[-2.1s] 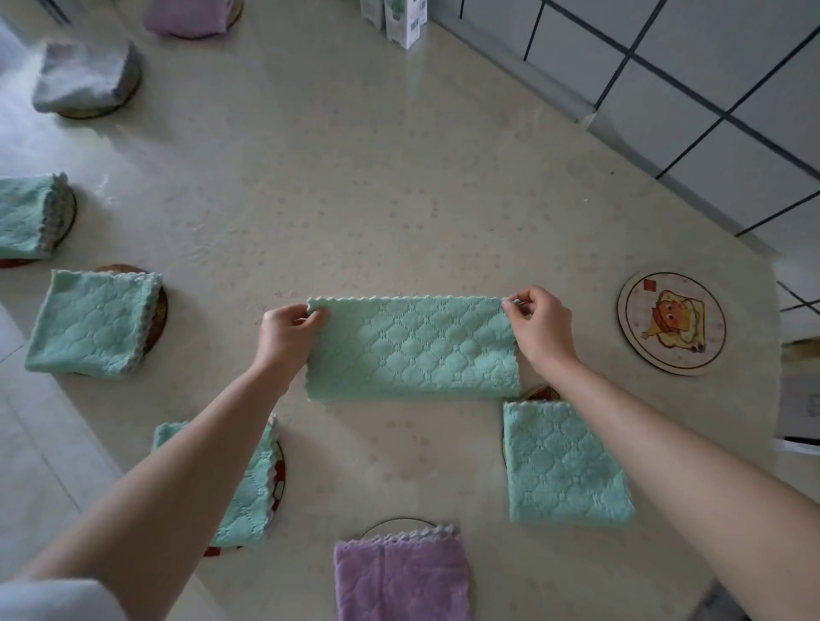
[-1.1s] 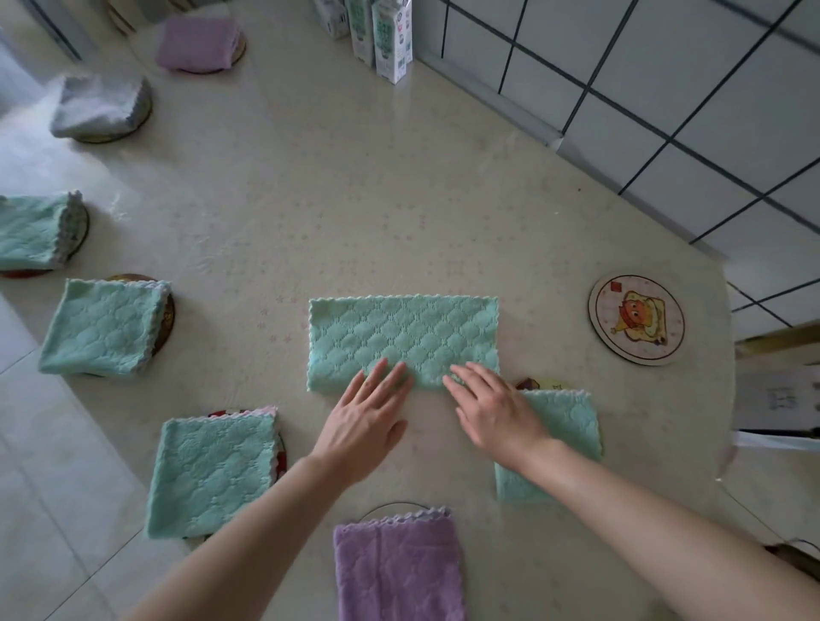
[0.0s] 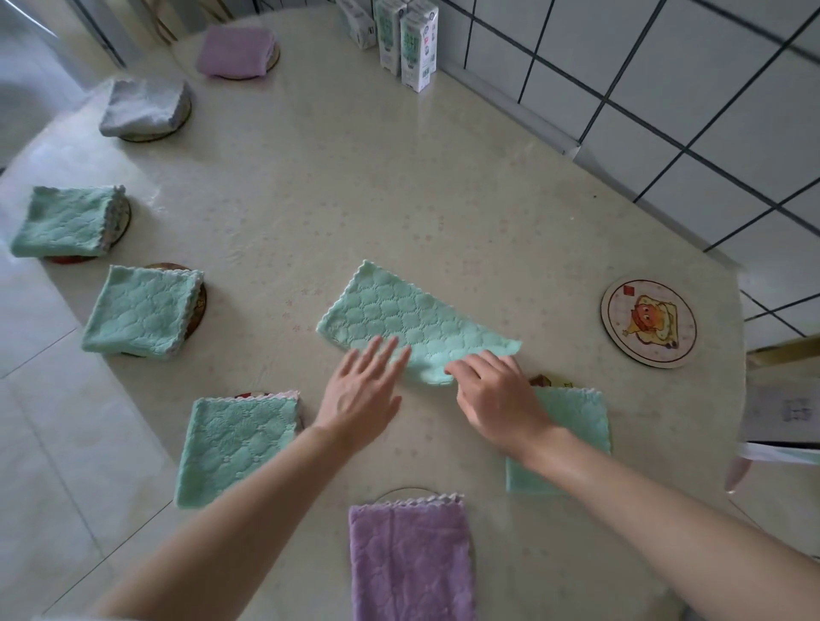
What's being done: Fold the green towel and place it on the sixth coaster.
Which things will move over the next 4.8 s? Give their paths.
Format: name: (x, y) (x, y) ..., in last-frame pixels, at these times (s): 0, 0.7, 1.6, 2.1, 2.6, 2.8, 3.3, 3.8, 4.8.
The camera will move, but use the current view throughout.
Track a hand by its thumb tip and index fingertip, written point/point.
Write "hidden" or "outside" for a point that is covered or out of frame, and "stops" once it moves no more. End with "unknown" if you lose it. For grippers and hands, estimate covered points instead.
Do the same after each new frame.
green towel: (416, 327) (432, 419) (421, 366) (417, 367) (418, 370) (418, 371) (432, 387) (590, 352) (662, 319)
left hand: (403, 393)/(408, 340) (401, 473)/(415, 448) (390, 360)/(381, 387) (391, 389)/(384, 346) (400, 391)/(386, 338) (382, 364)/(371, 328) (408, 366)/(407, 360) (544, 331)/(537, 325) (613, 309)/(610, 297)
right hand: (471, 391)/(455, 379) (515, 456)/(461, 430) (459, 363)/(469, 378) (452, 371)/(455, 339) (451, 394)/(464, 365) (454, 396)/(478, 382) (467, 405)/(477, 396) (637, 366)/(639, 357) (714, 316)/(714, 311)

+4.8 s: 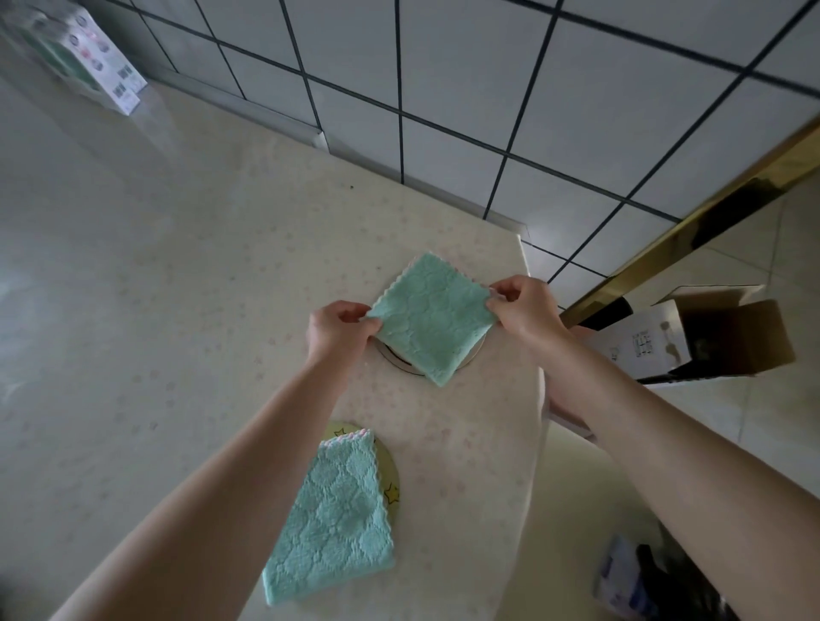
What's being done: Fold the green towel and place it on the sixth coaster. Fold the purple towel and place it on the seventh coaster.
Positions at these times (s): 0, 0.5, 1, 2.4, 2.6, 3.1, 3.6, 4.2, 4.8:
green towel: (333, 516) (333, 516) (333, 516) (329, 492) stops
left hand: (378, 322)/(370, 309) (355, 328)/(351, 315) (252, 517)/(244, 494) (253, 598)/(248, 580) outside outside outside outside outside
right hand: (487, 296)/(485, 291) (504, 296)/(505, 285) (417, 442)/(413, 433) (359, 449)/(346, 421) (313, 543)/(300, 510) outside outside outside outside

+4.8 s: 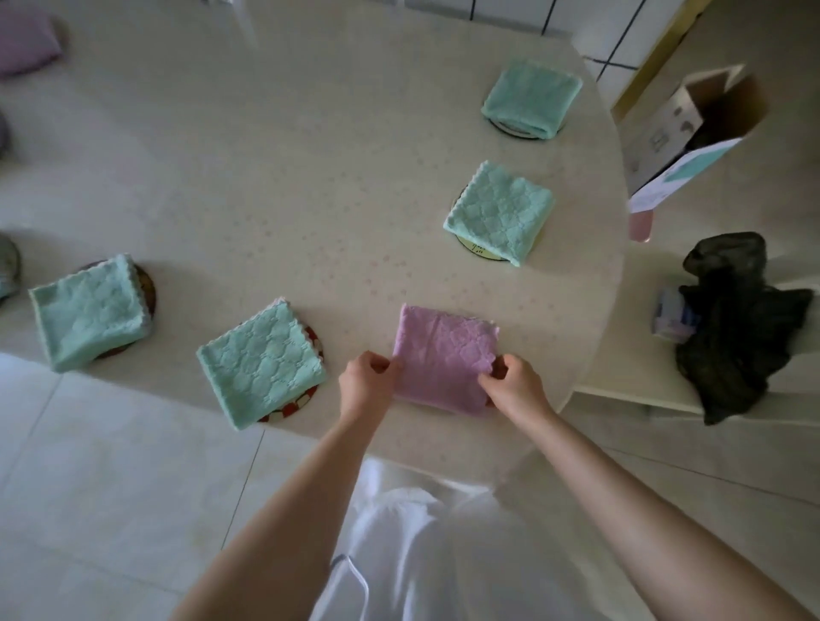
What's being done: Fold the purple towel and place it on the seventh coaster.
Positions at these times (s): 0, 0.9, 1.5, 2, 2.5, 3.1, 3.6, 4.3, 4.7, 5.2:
green towel: (90, 311) (90, 311) (90, 311) (90, 311) (90, 311) (90, 311) (95, 309) (85, 304) (78, 306) (47, 283)
left hand: (396, 358)/(391, 365) (241, 416)/(233, 406) (239, 390)/(238, 402) (220, 364)/(223, 353) (216, 374)/(213, 371) (78, 360)/(77, 351) (62, 350)/(63, 343) (39, 310)/(49, 299) (33, 311)/(39, 309) outside
right hand: (479, 375)/(487, 376) (370, 372)/(372, 355) (297, 347)/(311, 354) (288, 383)/(297, 385) (297, 400)/(309, 401) (222, 321)/(227, 311) (123, 306)/(137, 311) (103, 335)/(114, 336) (113, 339)/(118, 347) (62, 272)/(65, 280)

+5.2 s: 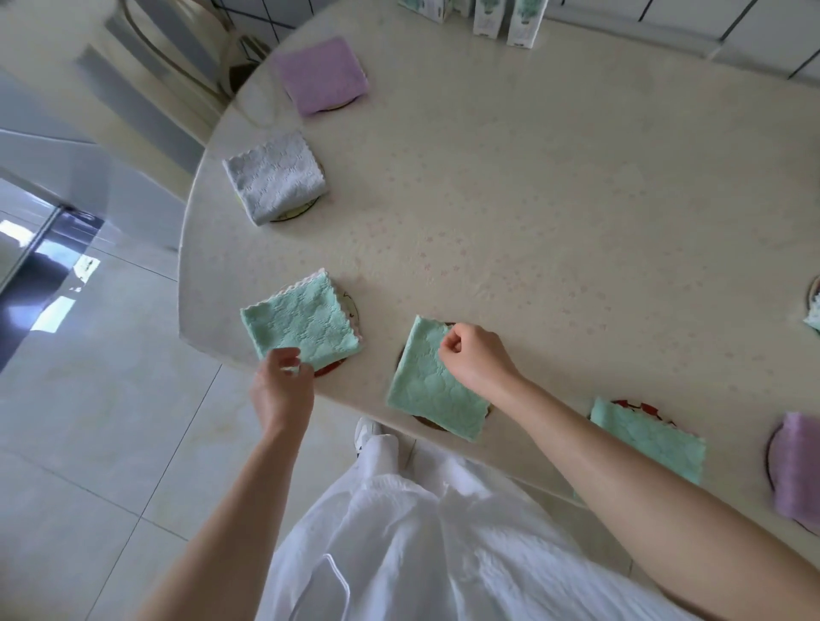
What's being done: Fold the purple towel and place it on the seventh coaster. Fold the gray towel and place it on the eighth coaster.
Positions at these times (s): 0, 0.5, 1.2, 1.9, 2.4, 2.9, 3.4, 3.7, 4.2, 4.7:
green towel: (301, 320) (304, 329) (312, 322) (332, 351) stops
gray towel: (274, 177) (274, 177) (274, 177) (274, 177) (274, 177) (267, 170) (265, 163) (259, 142) (273, 172) (277, 175)
left hand: (302, 364)/(296, 352) (275, 357)/(270, 355) (253, 309)/(260, 294) (246, 303)/(251, 293) (238, 216)/(238, 213) (243, 204)/(242, 201) (252, 176)/(250, 195) (236, 143)/(235, 148) (247, 163)/(250, 164) (252, 151)/(247, 135)
right hand: (447, 345)/(445, 352) (338, 314)/(349, 305) (328, 334)/(334, 339) (364, 311)/(363, 312) (326, 197)/(328, 205) (305, 167)/(305, 167) (294, 154)/(305, 156) (286, 149)/(286, 155) (299, 195)/(304, 205) (332, 185)/(334, 188)

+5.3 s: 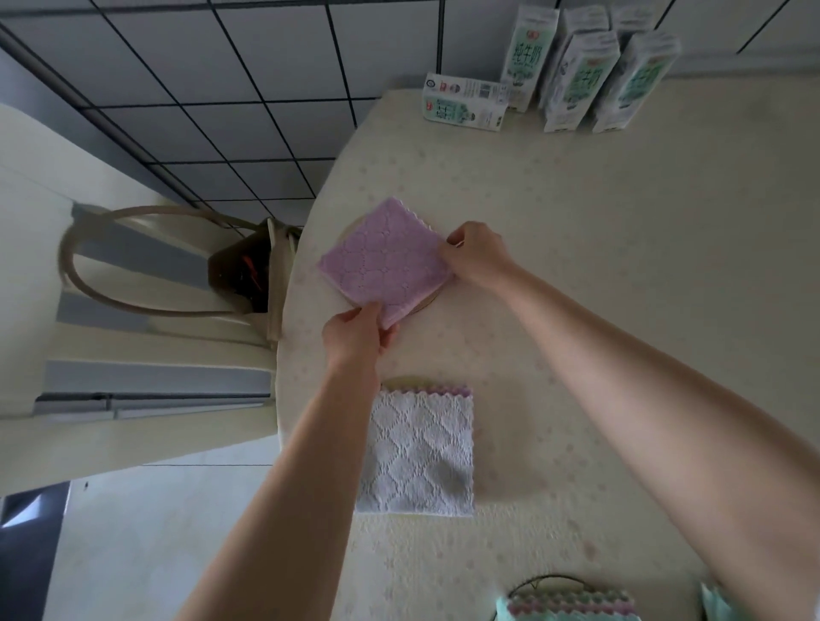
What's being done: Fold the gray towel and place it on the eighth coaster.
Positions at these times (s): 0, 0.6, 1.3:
left hand: (382, 311)/(384, 321) (362, 259)/(348, 255) (345, 272)/(329, 269)
right hand: (448, 246)/(451, 258) (442, 273)/(444, 269) (438, 280)/(440, 280)

